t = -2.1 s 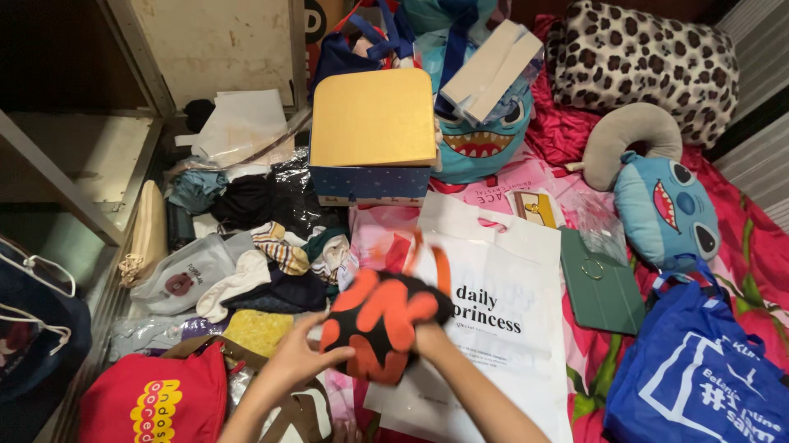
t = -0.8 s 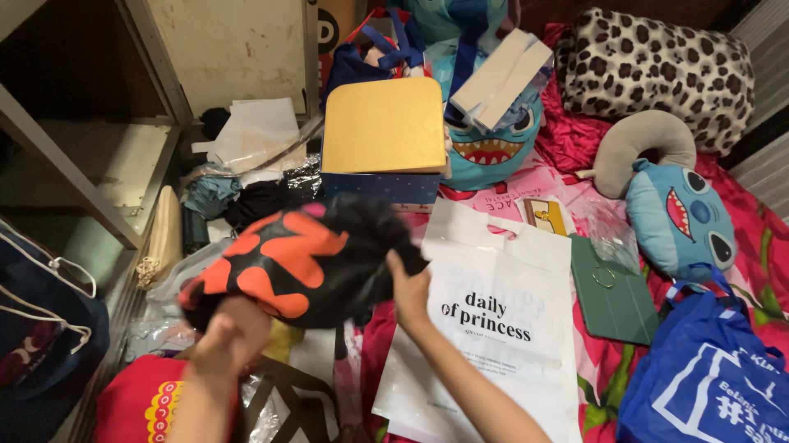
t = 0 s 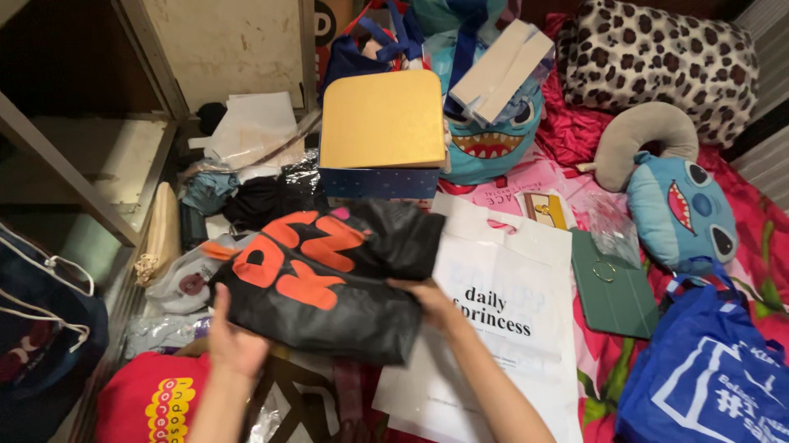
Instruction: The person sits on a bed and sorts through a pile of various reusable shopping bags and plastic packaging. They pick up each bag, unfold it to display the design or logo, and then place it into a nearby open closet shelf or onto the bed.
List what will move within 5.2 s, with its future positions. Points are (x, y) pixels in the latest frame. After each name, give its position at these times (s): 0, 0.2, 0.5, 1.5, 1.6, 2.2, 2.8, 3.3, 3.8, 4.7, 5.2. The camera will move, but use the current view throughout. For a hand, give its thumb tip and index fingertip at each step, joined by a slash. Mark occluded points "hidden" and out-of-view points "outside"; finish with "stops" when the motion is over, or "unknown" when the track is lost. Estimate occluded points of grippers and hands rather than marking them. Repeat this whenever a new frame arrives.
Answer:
black tote with orange letters: (330, 281) (404, 252) (711, 230) outside outside (652, 334) (652, 334) hidden hidden hidden hidden
red pouch with yellow logo: (158, 399) (158, 399) (158, 399) (158, 399) (158, 399) (140, 428) (124, 422) (88, 373) (58, 383) (174, 384) (68, 305)
dark patterned sock: (276, 302) (276, 302) (276, 302) (276, 302) (276, 302) (276, 302) (276, 302) (265, 314) (271, 294) (234, 299) (199, 304)
navy sock: (304, 283) (304, 283) (304, 283) (304, 283) (304, 283) (304, 283) (304, 283) (311, 270) (321, 253) (270, 266) (270, 266)
left hand: (233, 293)/(252, 278) (226, 272)/(208, 260) (311, 255)/(305, 228) (383, 256)/(388, 243) (336, 284)/(342, 269) (239, 393)/(233, 366) (219, 391)/(208, 366) (47, 368)/(49, 336) (8, 381)/outside (198, 393)/(120, 319) outside
right hand: (390, 282)/(388, 274) (473, 256)/(477, 241) (750, 267)/(759, 253) (654, 364)/(696, 348) (630, 357)/(659, 347) (334, 278)/(331, 270) (317, 264)/(306, 247) (304, 320)/(282, 313) (268, 298)/(248, 277) (247, 342)/(215, 340) (209, 287)/(156, 260)

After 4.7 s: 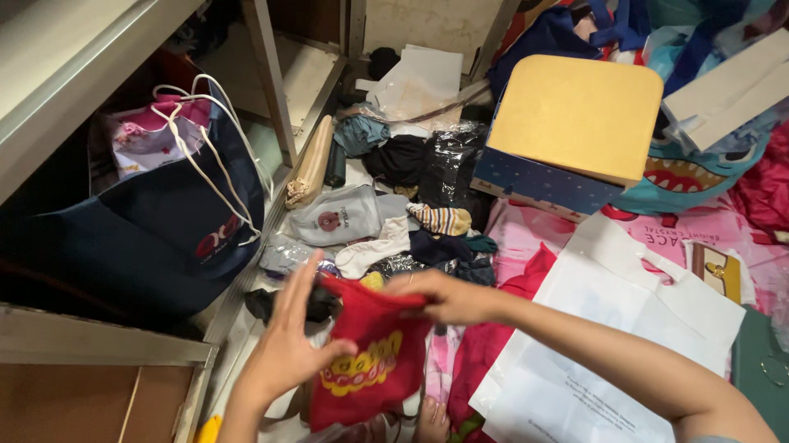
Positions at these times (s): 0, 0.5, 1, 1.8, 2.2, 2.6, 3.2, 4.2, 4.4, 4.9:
red pouch with yellow logo: (367, 351) (333, 266) (67, 204) (111, 143) (124, 98) stops
navy drawstring bag: (154, 215) (154, 215) (150, 258) (162, 216) (149, 200) (147, 189) (110, 195) (125, 178) (129, 191) (107, 197)
small yellow pouch: (370, 282) (370, 282) (370, 282) (370, 282) (370, 282) (370, 282) (314, 188) hidden hidden hidden
left hand: (362, 351)/(317, 258) (207, 217)/(149, 177) (189, 256)/(177, 238) (139, 192)/(90, 157) (144, 190)/(89, 163) (179, 169)/(97, 143) (187, 202)/(179, 198) (100, 159)/(98, 159) (178, 186)/(150, 159) (228, 189)/(191, 156)
right hand: (402, 316)/(377, 303) (406, 263)/(372, 222) (176, 203)/(94, 211) (132, 170)/(127, 158) (198, 213)/(136, 170) (327, 278)/(317, 272) (326, 208)/(321, 145) (176, 186)/(169, 129) (173, 248)/(156, 198) (257, 250)/(245, 213)

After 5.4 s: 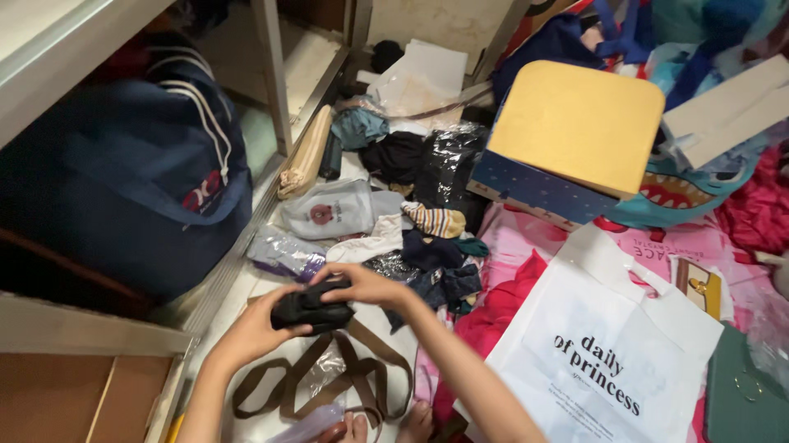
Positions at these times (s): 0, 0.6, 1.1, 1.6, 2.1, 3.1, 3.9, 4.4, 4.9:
black Daikohi tote: (312, 310) (525, 303) (580, 296) (620, 339) (611, 374) (569, 375) (592, 367) (558, 366) (508, 316)
left hand: (308, 323)/(300, 290) (421, 341)/(420, 295) (457, 308)/(470, 307) (472, 349)/(461, 314) (541, 343)/(514, 303) (527, 348)/(526, 333) (508, 334)/(505, 312) (480, 296)/(485, 281) (401, 238)/(415, 231)
right hand: (326, 297)/(317, 284) (652, 192)/(647, 195) (692, 283)/(669, 275) (637, 332)/(627, 309) (602, 359)/(570, 330) (534, 360)/(523, 342) (536, 339)/(536, 335) (579, 319)/(567, 304) (526, 368)/(515, 353)

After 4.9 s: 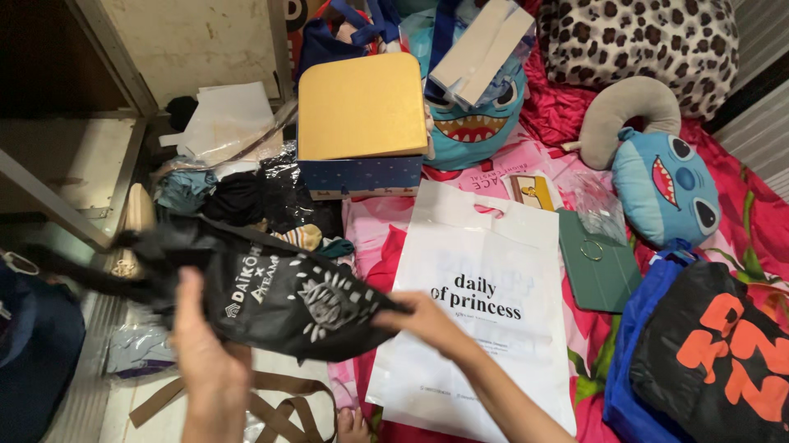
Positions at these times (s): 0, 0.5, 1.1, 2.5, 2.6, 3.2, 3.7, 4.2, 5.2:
black Daikohi tote: (271, 293) (316, 292) (340, 297) (371, 306) (372, 306) (371, 304) (603, 251) (715, 346) (624, 335)
brown webbing strap: (271, 400) (271, 400) (271, 400) (271, 400) (271, 400) (271, 400) hidden hidden (233, 407)
left hand: (181, 274)/(201, 260) (206, 295)/(193, 285) (205, 316)/(197, 309) (333, 337)/(332, 298) (335, 336)/(332, 298) (328, 308)/(322, 276) (388, 358)/(385, 323) (396, 322)/(394, 299) outside/(280, 394)
right hand: (377, 320)/(370, 313) (454, 255)/(447, 267) (526, 280)/(505, 283) (447, 306)/(419, 306) (447, 300)/(416, 298) (421, 303)/(395, 305) (545, 258)/(555, 231) (717, 333)/(781, 324) (356, 271)/(342, 258)

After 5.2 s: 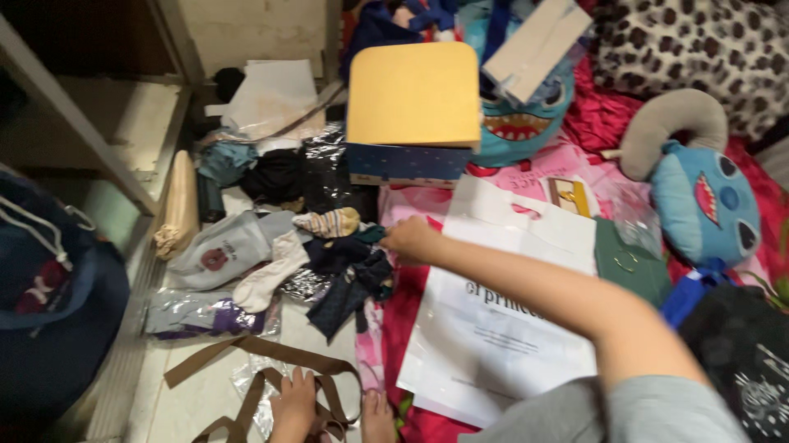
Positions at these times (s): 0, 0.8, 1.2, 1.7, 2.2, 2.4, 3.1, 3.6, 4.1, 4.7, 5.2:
yellow Birthday Parties bag: hidden outside outside outside (259, 399) (299, 376) (382, 355) (362, 372) (362, 292) (323, 303) (321, 292)
brown webbing strap: (265, 381) (182, 394) stops
clear plastic sleeve: hidden outside (182, 435) (254, 372) stops
dark patterned sock: (343, 302) (328, 311) (294, 361) (257, 390) (322, 384) stops
left hand: (320, 426)/(308, 375) outside/(179, 427) (187, 429)/(154, 429) outside (270, 415)/(253, 369) (268, 375)/(270, 342) (277, 352)/(311, 334) (222, 356)/(262, 326) (213, 372)/(255, 335) (192, 338)/(219, 314) (177, 319)/(188, 278)
right hand: (398, 263)/(384, 248) (372, 290)/(346, 265) (326, 328)/(306, 315) (305, 400)/(279, 398) (313, 309)/(310, 290) (370, 215)/(367, 232) (408, 349)/(367, 316) (404, 288)/(387, 285) (440, 220)/(438, 213) (447, 242)/(457, 239) (462, 193)/(440, 159)

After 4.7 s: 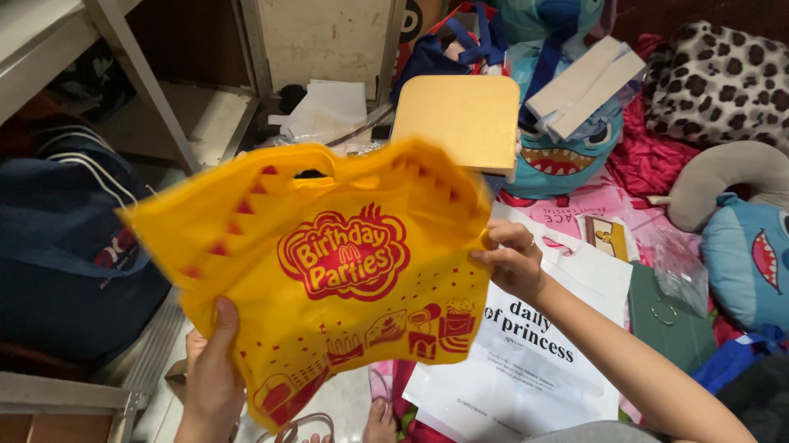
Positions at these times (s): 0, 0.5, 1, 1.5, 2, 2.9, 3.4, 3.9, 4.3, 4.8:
yellow Birthday Parties bag: (333, 271) (333, 262) (405, 262) (688, 302) outside outside hidden hidden hidden hidden
striped sock: (351, 230) (351, 230) (351, 230) (351, 230) (351, 230) (351, 230) (351, 230) (328, 227) (317, 273) (377, 220)
navy sock: (351, 263) (351, 263) (351, 263) (351, 263) (351, 263) (351, 263) (351, 263) (346, 267) (326, 315) (365, 265)
frosted pouch with bear print: (249, 244) (249, 244) (249, 244) (249, 244) (249, 244) (249, 244) (249, 244) (241, 237) (250, 278) (200, 289)
white sock: (292, 269) (292, 269) (292, 269) (292, 269) (292, 269) (292, 269) (292, 269) (285, 268) (261, 324) (247, 338)
plastic packet of purple and grey socks: (229, 296) (229, 296) (229, 296) (229, 296) (229, 296) (229, 296) (229, 296) (229, 296) (246, 328) (224, 378)
left hand: (225, 306)/(251, 291) (217, 284)/(232, 252) (266, 260)/(300, 272) (464, 269)/(468, 281) (507, 306)/(502, 265) (296, 241)/(289, 223) (239, 217)/(239, 211) (265, 266)/(260, 212) (233, 294)/(241, 278) (207, 279)/(185, 260)
right hand: (467, 257)/(476, 255) (485, 210)/(469, 177) (500, 203)/(503, 156) outside outside (772, 377)/outside (387, 214)/(393, 196) (330, 262)/(330, 218) (311, 298)/(315, 268) (362, 235)/(364, 241)

